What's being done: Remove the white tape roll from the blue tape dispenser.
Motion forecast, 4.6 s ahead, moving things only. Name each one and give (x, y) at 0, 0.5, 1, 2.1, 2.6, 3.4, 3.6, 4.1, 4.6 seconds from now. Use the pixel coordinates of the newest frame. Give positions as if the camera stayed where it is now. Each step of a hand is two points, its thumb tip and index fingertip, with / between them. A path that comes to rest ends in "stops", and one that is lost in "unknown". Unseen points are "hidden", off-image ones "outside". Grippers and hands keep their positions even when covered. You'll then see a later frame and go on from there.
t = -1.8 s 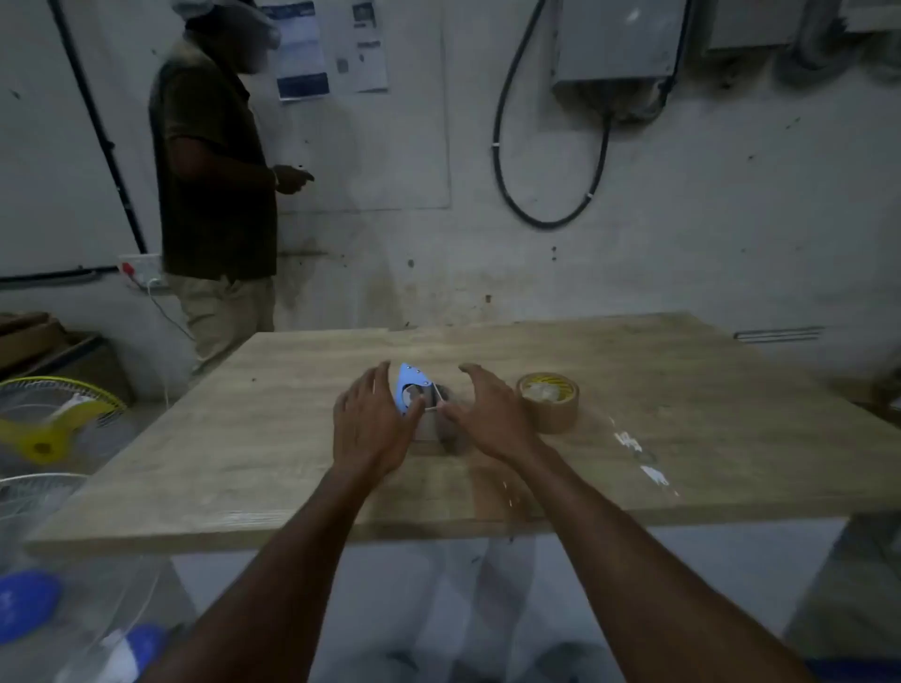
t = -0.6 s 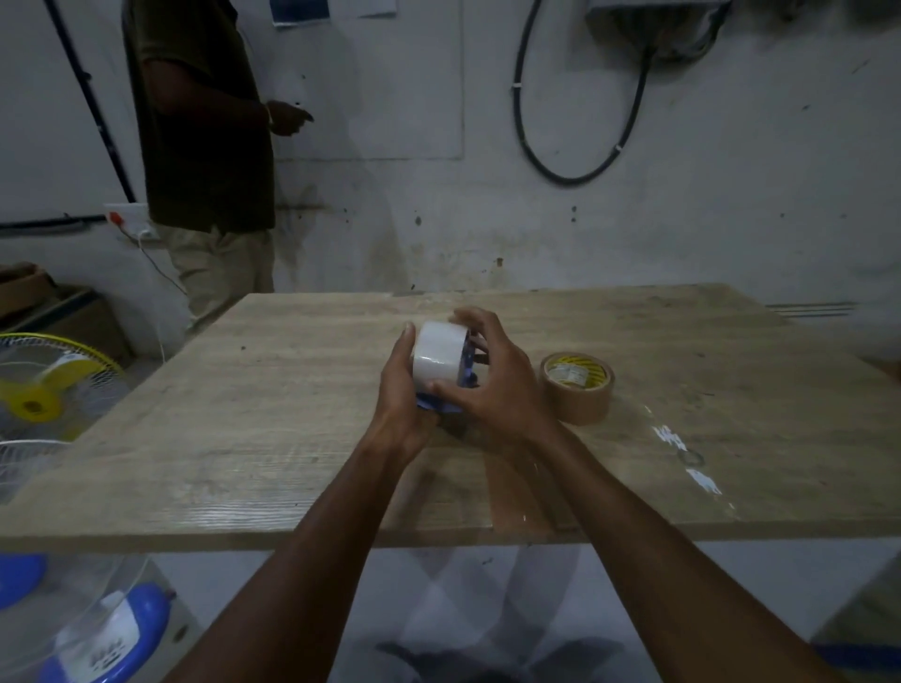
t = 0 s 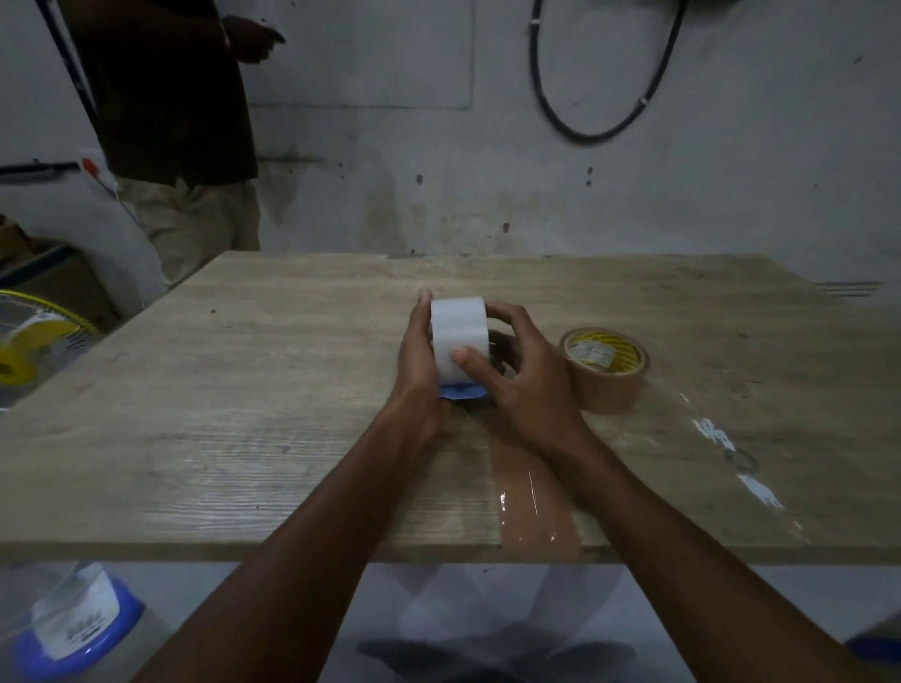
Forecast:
blue tape dispenser: (460, 384) (465, 391) (470, 387) (457, 368) (457, 366) (455, 363) (454, 362) (450, 344) (446, 337)
white tape roll: (460, 338) (469, 345) (477, 335) (457, 313) (464, 314) (468, 314) (470, 314) (488, 309) (514, 284)
left hand: (432, 297)/(474, 325) (440, 296)/(481, 322) (442, 301)/(483, 320) (425, 292)/(462, 307) (430, 292)/(470, 303) (428, 289)/(460, 304) (427, 290)/(463, 304) (421, 293)/(456, 303) (413, 293)/(453, 306)
right hand: (458, 348)/(478, 307) (463, 361)/(460, 338) (470, 339)/(469, 323) (446, 341)/(482, 262) (458, 331)/(482, 265) (468, 327)/(483, 270) (470, 328)/(483, 270) (492, 308)/(502, 269) (523, 288)/(530, 259)

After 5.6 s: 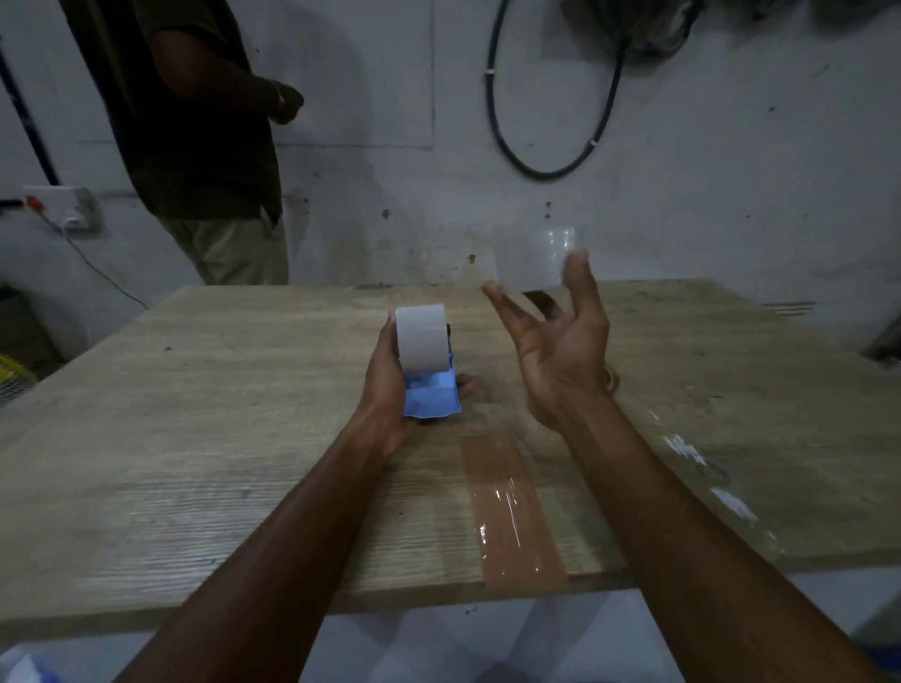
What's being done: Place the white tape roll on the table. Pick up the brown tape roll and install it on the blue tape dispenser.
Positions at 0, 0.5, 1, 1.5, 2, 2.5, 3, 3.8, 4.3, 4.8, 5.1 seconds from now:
blue tape dispenser: (427, 366) (427, 369) (425, 369) (422, 369) (424, 369) (427, 369) (428, 369) (415, 361) (426, 369) (432, 378) (436, 406)
white tape roll: (538, 259) (683, 269) (701, 297) (667, 321) (654, 345) (647, 352) stops
brown tape roll: (610, 380) (610, 380) (610, 380) (610, 380) (610, 380) (610, 380) (557, 388) (484, 333) (481, 335) (475, 340) (458, 349)
left hand: (397, 321)/(438, 334) (405, 320)/(446, 328) (410, 322)/(455, 336) (402, 325)/(448, 337) (405, 326)/(449, 338) (408, 328)/(452, 336) (404, 325)/(445, 346) (382, 317)/(420, 327) (403, 311)/(433, 329) (408, 319)/(440, 331) (421, 313)/(438, 331)
right hand: (560, 260)/(543, 260) (694, 266)/(702, 280) (682, 288)/(732, 291) (635, 330)/(702, 300) (623, 347)/(674, 330) (622, 318)/(635, 300) (528, 408)/(574, 335) (478, 374)/(505, 296) (479, 365)/(493, 298) (473, 366)/(480, 304) (458, 380)/(461, 315)

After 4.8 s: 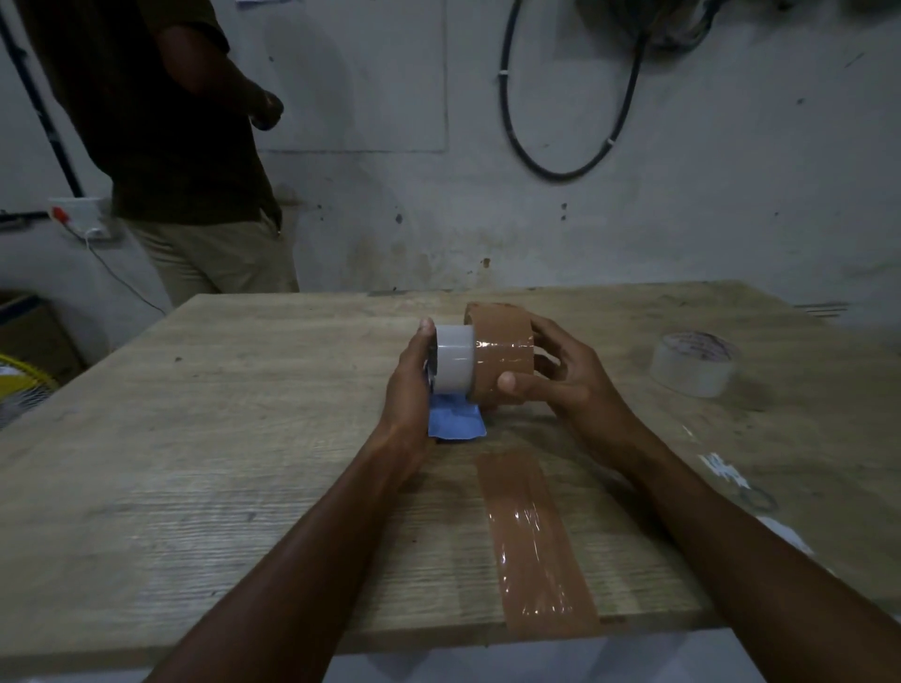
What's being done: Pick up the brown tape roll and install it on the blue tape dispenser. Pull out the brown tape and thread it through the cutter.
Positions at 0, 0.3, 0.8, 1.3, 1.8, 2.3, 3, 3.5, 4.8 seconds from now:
blue tape dispenser: (453, 390) (458, 420) (454, 417) (454, 419) (455, 425) stops
brown tape roll: (500, 352) (481, 362) (471, 359) (472, 364) (458, 370) (448, 371) (455, 372) (442, 387) (463, 374)
left hand: (427, 328)/(461, 340) (441, 322)/(459, 339) (439, 322)/(440, 341) (428, 328)/(445, 341) (421, 332)/(472, 353) (410, 327)/(471, 354) (419, 321)/(467, 345) (418, 314)/(472, 344) (433, 320)/(478, 343)
right hand: (498, 379)/(504, 311) (481, 394)/(484, 324) (490, 365)/(470, 351) (487, 363)/(471, 356) (460, 379)/(456, 368) (447, 391)/(447, 379) (468, 361)/(502, 327) (425, 324)/(451, 308) (474, 290)/(475, 322)

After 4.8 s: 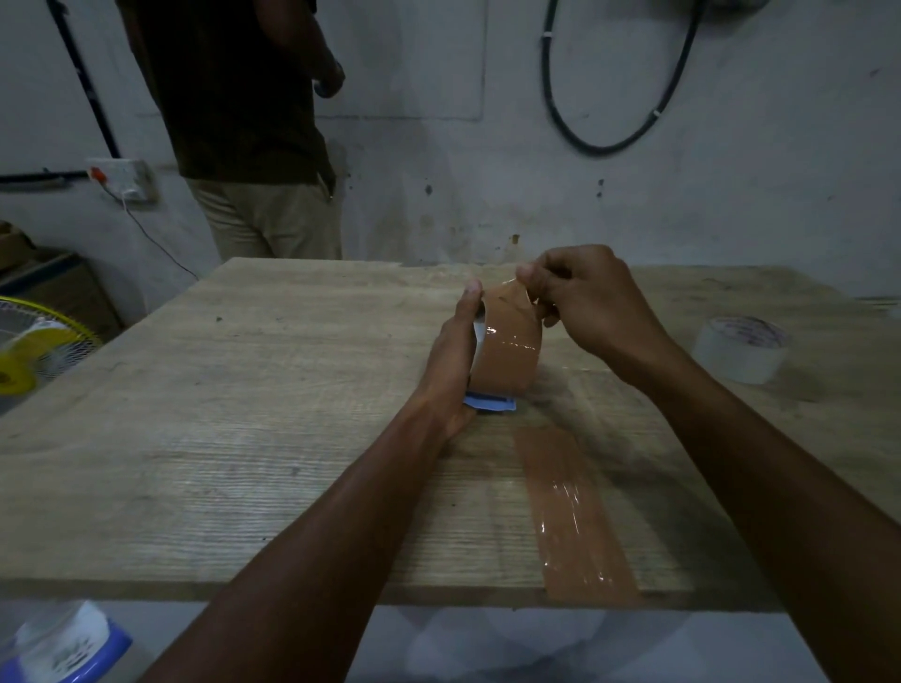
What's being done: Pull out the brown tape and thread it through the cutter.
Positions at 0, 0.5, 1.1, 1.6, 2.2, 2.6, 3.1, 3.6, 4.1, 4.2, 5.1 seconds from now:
blue tape dispenser: (487, 400) (485, 398) (489, 404) (489, 408) (479, 360) (481, 352) (490, 313) (502, 309) (489, 315) (493, 317) (500, 310)
brown tape roll: (505, 345) (499, 344) (510, 349) (514, 352) (513, 377) (516, 380) (517, 387) (506, 391) (519, 396) (524, 392) (527, 396)
left hand: (477, 289)/(520, 315) (473, 283)/(514, 305) (495, 293)/(533, 321) (500, 291)/(541, 321) (523, 304)/(526, 317) (522, 315)/(520, 321) (512, 327)/(516, 313) (517, 329)/(521, 316) (527, 320)/(523, 327) (518, 312)/(522, 323) (541, 333)/(518, 301)
right hand: (523, 259)/(521, 293) (520, 302)/(524, 295) (557, 266)/(552, 279) (541, 265)/(538, 294) (520, 279)/(522, 300) (523, 274)/(522, 292) (550, 303)/(546, 312) (556, 304)/(549, 321) (546, 284)/(541, 294) (546, 282)/(542, 293) (549, 276)/(548, 285)

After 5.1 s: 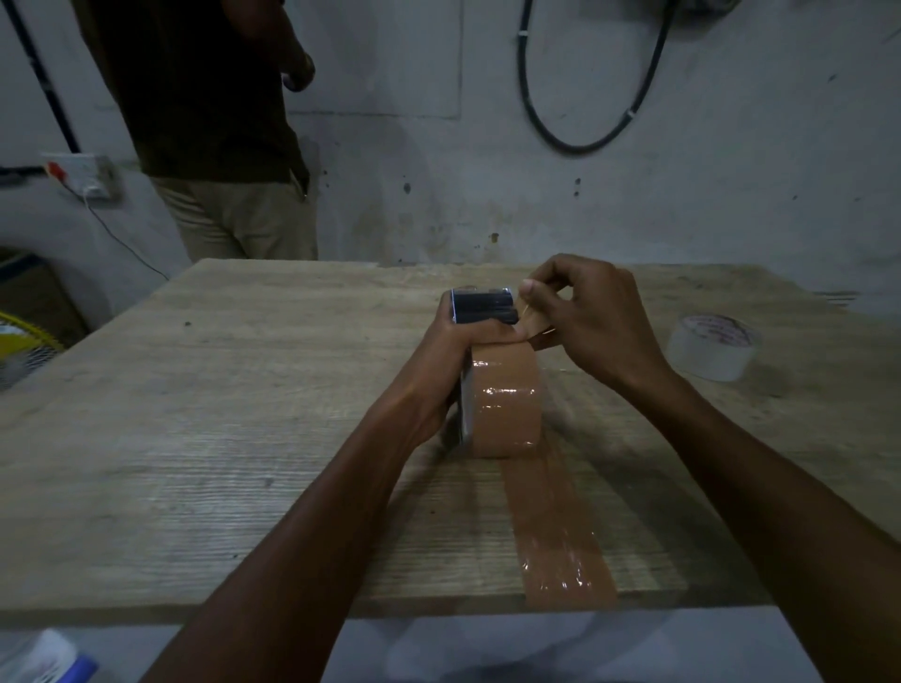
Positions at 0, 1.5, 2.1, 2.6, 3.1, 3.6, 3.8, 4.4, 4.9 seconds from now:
blue tape dispenser: (477, 313) (473, 318) (475, 325) (473, 325) (462, 370) (468, 338) (494, 321) (482, 332) (524, 328)
brown tape roll: (505, 399) (505, 406) (505, 409) (510, 405) (505, 397) (533, 355) (555, 339) (509, 317) (498, 361)
left hand: (519, 336)/(496, 303) (513, 336)/(502, 308) (520, 337)/(507, 310) (517, 330)/(506, 312) (502, 320)/(492, 316) (452, 311)/(473, 315) (478, 306)/(476, 287) (502, 311)/(455, 290) (458, 252)/(479, 263)
right hand: (526, 278)/(524, 287) (508, 250)/(496, 267) (490, 242)/(490, 252) (487, 241)/(485, 245) (504, 153)/(503, 152) (486, 443)/(475, 395) (485, 368)/(500, 333) (475, 351)/(486, 328) (530, 317)/(514, 326)

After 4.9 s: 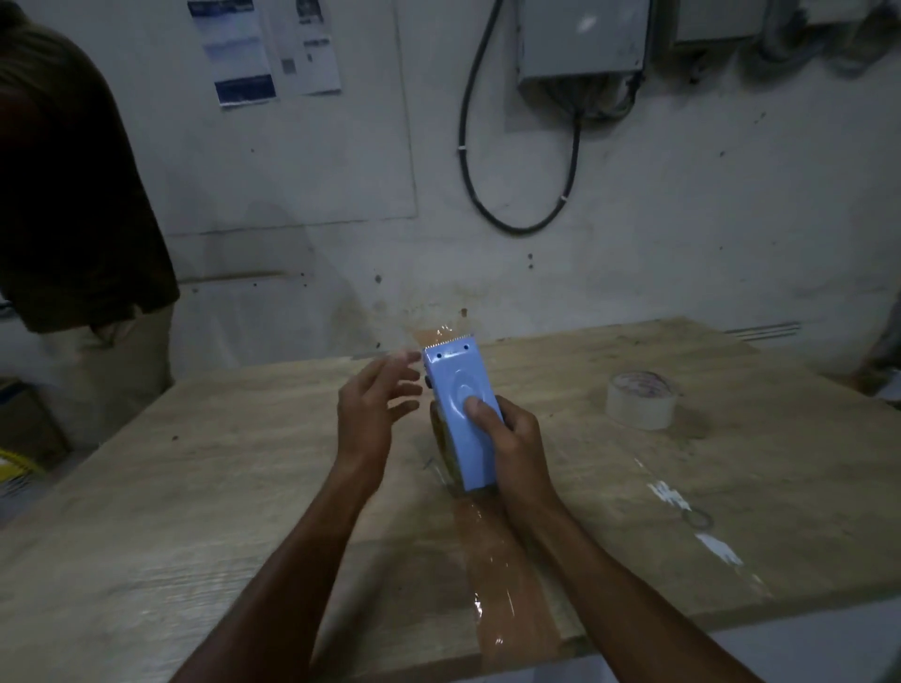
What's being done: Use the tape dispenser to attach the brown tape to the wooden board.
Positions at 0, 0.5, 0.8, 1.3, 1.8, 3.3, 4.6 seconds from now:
blue tape dispenser: (463, 411) (456, 425) (478, 457) (539, 592) (535, 629) (543, 667) outside
brown tape roll: (445, 442) (442, 460) (466, 513) outside outside outside outside
left hand: (401, 355)/(421, 361) (441, 345)/(435, 346) (459, 374)/(455, 374) (509, 484)/(481, 497) (508, 502)/(503, 495) (550, 497)/(549, 461) (584, 530)/(562, 482)
right hand: (464, 403)/(457, 409) (454, 415)/(454, 438) (462, 439)/(466, 473) (514, 558)/(511, 588) (510, 581)/(517, 618) (498, 615)/(520, 655) outside

